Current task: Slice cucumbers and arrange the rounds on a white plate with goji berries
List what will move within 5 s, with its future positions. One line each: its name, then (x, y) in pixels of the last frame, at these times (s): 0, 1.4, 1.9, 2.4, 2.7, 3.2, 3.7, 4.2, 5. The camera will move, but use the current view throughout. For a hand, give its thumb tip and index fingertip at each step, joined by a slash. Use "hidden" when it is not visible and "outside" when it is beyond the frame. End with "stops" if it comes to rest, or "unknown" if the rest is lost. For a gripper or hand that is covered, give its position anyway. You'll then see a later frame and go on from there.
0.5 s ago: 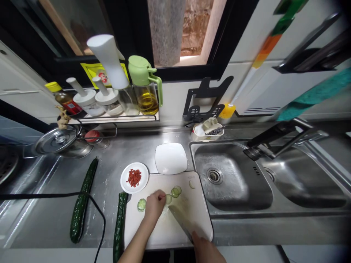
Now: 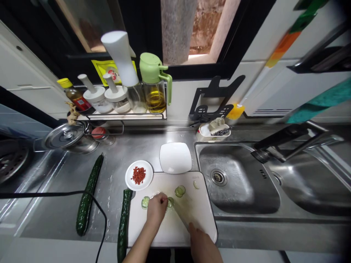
kitchen knife with black handle: (183, 217) hidden hidden (186, 224) (188, 225) (188, 226) (188, 226) (186, 220) (182, 217)
round cucumber slice: (171, 202) (154, 200) (147, 201) stops
round cucumber slice: (179, 192) (179, 192) (179, 192) (179, 192) (180, 191) (180, 190) (177, 194) (170, 202) (170, 201)
left hand: (164, 200)/(167, 202) (152, 199)/(152, 200) (140, 202)/(142, 200) (173, 192)/(173, 187) (179, 191)/(178, 190) (178, 193)/(180, 189) (173, 196)/(176, 197) (165, 200)/(168, 199) (163, 200)/(167, 201)

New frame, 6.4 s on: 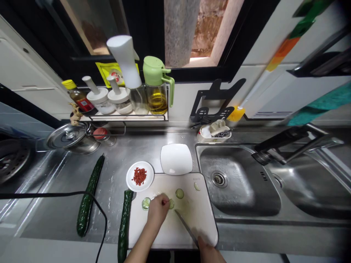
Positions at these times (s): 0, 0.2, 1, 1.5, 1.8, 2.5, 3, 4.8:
kitchen knife with black handle: hidden hidden hidden (190, 228) (189, 226) (185, 218) (183, 219) hidden
round cucumber slice: (171, 204) (157, 201) (151, 202) (146, 203) (146, 203) (146, 203) (146, 203) hidden
round cucumber slice: (180, 194) (180, 194) (180, 194) (181, 194) (179, 196) (171, 202) (171, 203) (146, 202)
left hand: (166, 202)/(168, 204) (156, 201)/(155, 204) (155, 198)/(156, 192) (176, 195)/(178, 193) (173, 196)/(176, 195) (164, 202)/(167, 204) (164, 202)/(166, 203) (140, 203)/(141, 201)

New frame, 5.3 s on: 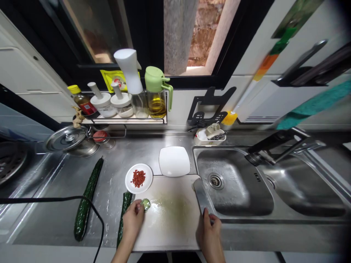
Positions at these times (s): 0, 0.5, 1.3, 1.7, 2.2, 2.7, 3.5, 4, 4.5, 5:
white square plate: (174, 161) (174, 161) (175, 161) (175, 164) (176, 195) (175, 198) stops
half-moon cucumber slice: hidden hidden hidden hidden hidden hidden hidden (150, 201) (169, 202) (173, 194)
half-moon cucumber slice: hidden hidden hidden hidden hidden hidden hidden (151, 203) (170, 203) (175, 198)
left hand: (141, 205)/(141, 202) (141, 204)/(141, 199) (164, 172)/(161, 170) (163, 177)/(161, 173) (161, 210)/(160, 202) (160, 213)/(159, 207) (140, 205)/(142, 203) (148, 205)/(149, 205) (169, 202)/(168, 203) (174, 195)/(171, 192)
right hand: (204, 225)/(204, 209) (203, 218)/(199, 206) (189, 166)/(190, 164) (191, 171)/(190, 169) (192, 207)/(194, 201) (192, 212)/(194, 202) (192, 211)/(194, 205) (186, 208)/(182, 197) (174, 201)/(171, 203) (179, 200)/(176, 203)

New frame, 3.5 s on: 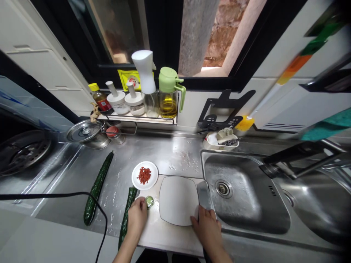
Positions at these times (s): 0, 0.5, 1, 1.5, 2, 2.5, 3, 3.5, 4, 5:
half-moon cucumber slice: hidden (154, 199) (172, 203) (177, 195) (177, 186) (178, 179) stops
half-moon cucumber slice: hidden (154, 201) (173, 205) (179, 200) (181, 193) (180, 190) stops
left hand: (143, 202)/(146, 200) (151, 203)/(152, 203) (173, 204)/(172, 204) (178, 197)/(176, 194) (176, 185)/(178, 185) (176, 179)/(178, 178) (174, 187)/(179, 181) (174, 190)/(180, 183) (148, 197)/(146, 192) (147, 202)/(147, 204)
right hand: (196, 216)/(198, 210) (189, 212)/(186, 200) (178, 203)/(175, 205) (183, 203)/(180, 205) (184, 191)/(181, 193) (183, 187)/(182, 188) (184, 196)/(179, 190) (184, 199)/(178, 191) (184, 202)/(180, 196) (183, 206)/(178, 203)

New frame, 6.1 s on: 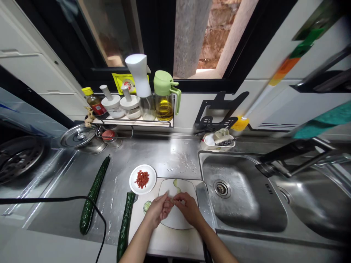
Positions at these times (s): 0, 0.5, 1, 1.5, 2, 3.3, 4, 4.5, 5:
half-moon cucumber slice: (169, 197) (173, 193) stops
half-moon cucumber slice: (171, 198) (177, 193) (180, 185) stops
half-moon cucumber slice: hidden hidden hidden hidden hidden hidden (147, 206) (149, 206) (173, 205)
half-moon cucumber slice: hidden hidden hidden hidden hidden hidden (148, 204) (150, 204) (175, 204)
left hand: (168, 191)/(170, 198) (174, 195)/(173, 191) (171, 191)/(173, 191) (172, 189)/(173, 186) (171, 190)/(174, 188) (157, 197)/(159, 191) (143, 209)/(145, 205) (147, 207)/(146, 210) (173, 201)/(170, 205)
right hand: (175, 200)/(174, 202) (179, 194)/(179, 199) (183, 184)/(180, 187) (181, 182)/(180, 185) (181, 182)/(181, 184) (191, 192)/(186, 190) (184, 206)/(180, 205) (178, 207)/(174, 207) (178, 201)/(175, 202)

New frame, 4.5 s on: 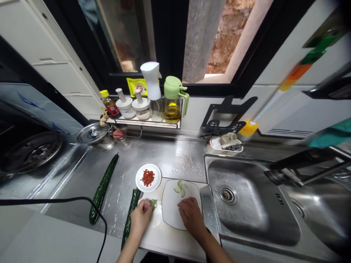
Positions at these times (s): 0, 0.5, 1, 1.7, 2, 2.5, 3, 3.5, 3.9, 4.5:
half-moon cucumber slice: (153, 204) (177, 205) (185, 203) (189, 203) (190, 205) stops
half-moon cucumber slice: (155, 202) (179, 204) (188, 204) (193, 202) (194, 202) stops
left hand: (151, 205)/(150, 208) (177, 201)/(174, 205) (186, 201)/(185, 199) (187, 205)/(189, 201) (188, 206)/(190, 207) (188, 208)/(192, 209) (190, 207)/(192, 209) (164, 201)/(166, 195) (149, 206)/(149, 200) (149, 205)/(151, 204)
right hand: (182, 207)/(178, 207) (182, 201)/(179, 203) (191, 203)/(189, 205) (197, 199)/(196, 202) (197, 200)/(196, 202) (203, 217)/(197, 206) (203, 217)/(197, 205) (199, 214)/(194, 207) (192, 214)/(187, 208) (191, 217)/(186, 213)

